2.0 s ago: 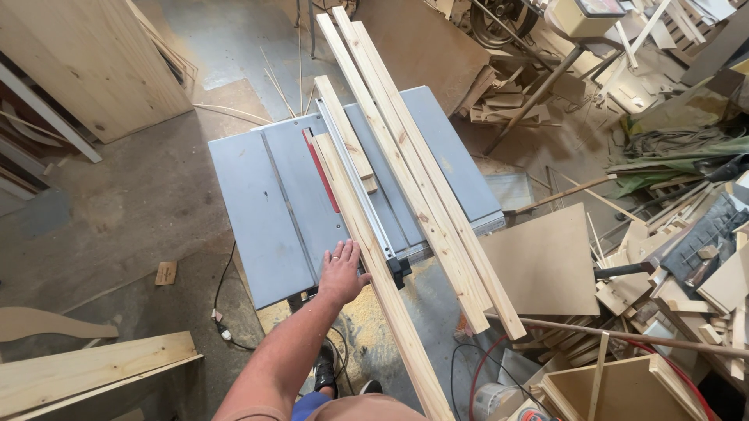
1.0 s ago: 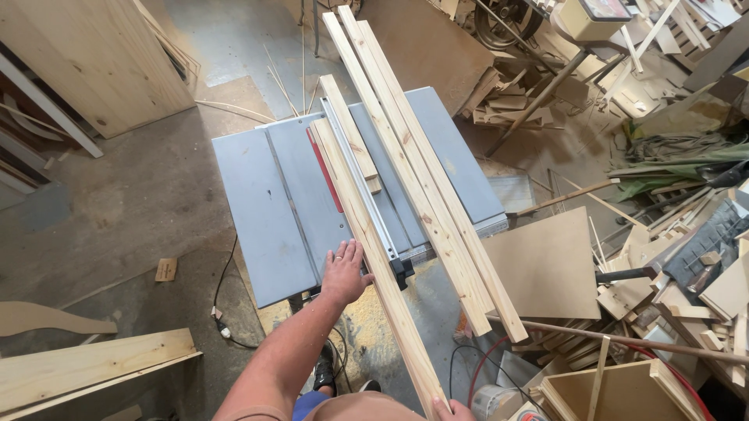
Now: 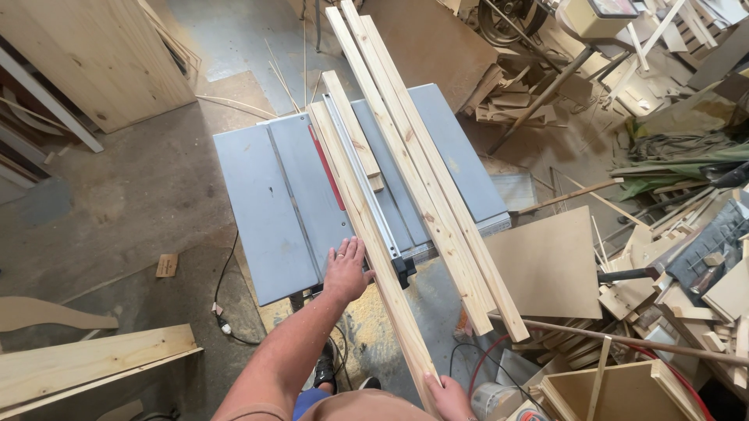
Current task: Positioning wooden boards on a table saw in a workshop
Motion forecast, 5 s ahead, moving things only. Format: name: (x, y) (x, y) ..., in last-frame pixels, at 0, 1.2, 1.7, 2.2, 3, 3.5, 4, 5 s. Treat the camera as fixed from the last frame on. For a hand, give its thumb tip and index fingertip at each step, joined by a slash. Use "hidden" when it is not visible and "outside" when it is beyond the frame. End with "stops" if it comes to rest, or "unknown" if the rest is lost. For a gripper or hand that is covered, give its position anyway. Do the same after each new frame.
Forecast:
long pine board: (377, 255) (373, 245) (372, 242) (370, 239) (367, 233) (365, 230) (364, 227) (363, 224)
right hand: (427, 371)/(441, 393) (416, 346)/(429, 367) (411, 336)/(423, 356) (409, 327)/(424, 346) (404, 315)/(416, 335) (401, 309)/(405, 328) (398, 302)/(408, 323) (390, 289)/(411, 292)

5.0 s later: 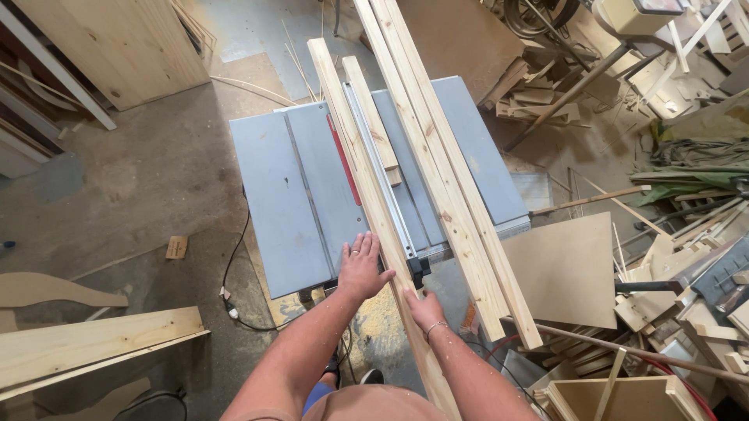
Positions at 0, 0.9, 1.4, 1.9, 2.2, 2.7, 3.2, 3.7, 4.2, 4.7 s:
long pine board: (379, 220) (377, 215) (379, 219) (378, 216) (378, 216) (378, 213) (377, 209) (375, 205) (374, 199) (372, 194)
left hand: (397, 274)/(376, 238) (396, 267)/(373, 229) (392, 260)/(371, 223) (393, 260)/(371, 222) (392, 258)/(370, 220) (389, 250)/(369, 215) (387, 243)/(369, 213) (386, 237)/(373, 216) (384, 232)/(370, 207) (389, 249)/(376, 220)
right hand: (403, 287)/(424, 291) (401, 279)/(427, 281) (414, 314)/(429, 307) (442, 399)/(450, 413) (443, 398)/(454, 418) (443, 393)/(453, 413) (440, 384)/(455, 407) (437, 373)/(445, 395) (433, 362)/(438, 382) (430, 352)/(432, 369)

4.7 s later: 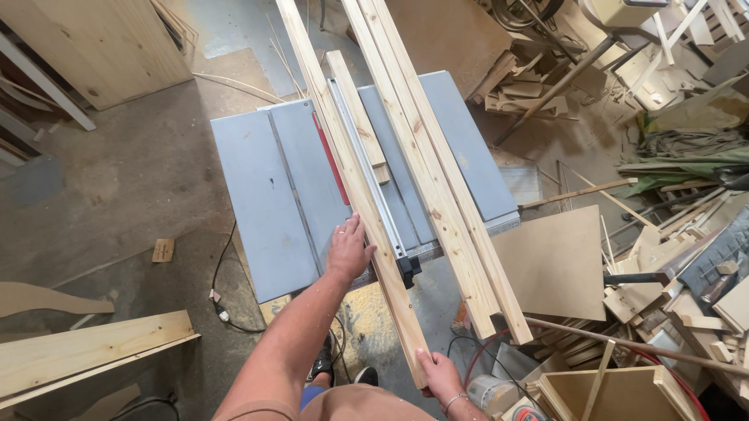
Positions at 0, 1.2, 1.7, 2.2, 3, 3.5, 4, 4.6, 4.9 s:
long pine board: (357, 192) (356, 185) (355, 182) (355, 179) (354, 177) (353, 174) (352, 171) (350, 165) (348, 156)
left hand: (375, 248)/(362, 218) (384, 267)/(378, 242) (393, 285)/(381, 250) (391, 280)/(379, 244) (388, 273)/(376, 237) (387, 268)/(375, 232) (385, 263)/(373, 229) (382, 256)/(370, 222) (381, 253)/(370, 219)
right hand: (419, 349)/(421, 367) (414, 330)/(421, 349) (412, 324)/(418, 342) (410, 319)/(414, 336) (407, 311)/(412, 327) (406, 305)/(415, 322) (404, 300)/(411, 312) (403, 292)/(416, 296) (402, 288)/(423, 288)

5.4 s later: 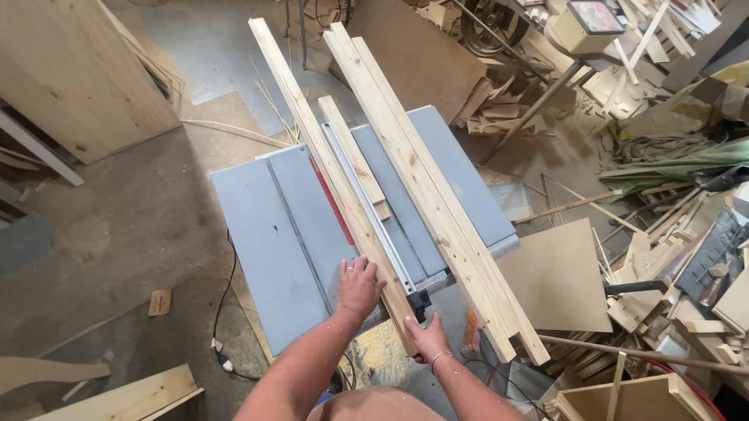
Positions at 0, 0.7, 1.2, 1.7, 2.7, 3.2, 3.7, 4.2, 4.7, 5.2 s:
long pine board: (339, 185) (336, 180) (339, 182) (337, 183) (337, 177) (334, 173) (331, 168) (330, 165) (329, 160) (329, 156)
left hand: (386, 284)/(376, 269) (415, 348)/(393, 298) (406, 341)/(391, 293) (409, 342)/(391, 292) (404, 332)/(389, 284) (401, 328)/(384, 280) (399, 327)/(378, 279) (370, 320)/(346, 276) (339, 328)/(317, 277) (342, 327)/(319, 276)
right hand: (408, 316)/(437, 311) (400, 306)/(437, 303) (408, 313)/(437, 295) (411, 335)/(389, 296) (410, 327)/(390, 288) (406, 321)/(388, 284) (404, 321)/(386, 280) (400, 315)/(382, 276) (399, 309)/(380, 270) (396, 302)/(379, 264)

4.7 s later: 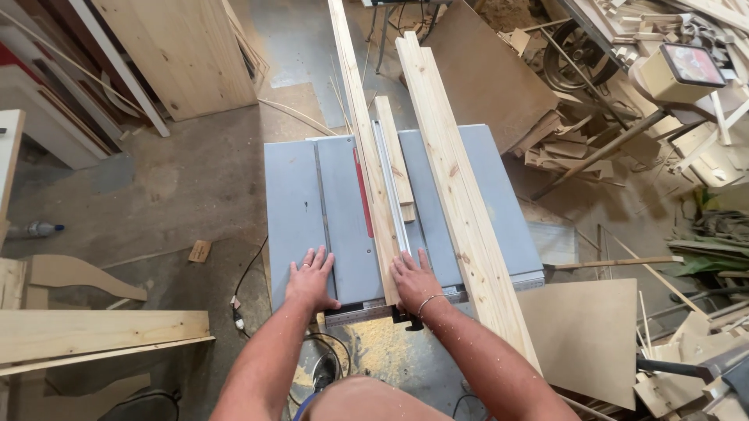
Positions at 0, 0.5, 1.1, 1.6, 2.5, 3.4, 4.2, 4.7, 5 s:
long pine board: (367, 150) (369, 147) (367, 140) (365, 133) (365, 131) (364, 129) (363, 126) stops
right hand: (399, 307)/(391, 266) (398, 301)/(392, 260) (397, 290)/(390, 251) (394, 282)/(389, 244) (393, 273)/(386, 236) (391, 267)/(386, 228) (390, 260)/(385, 222) stops

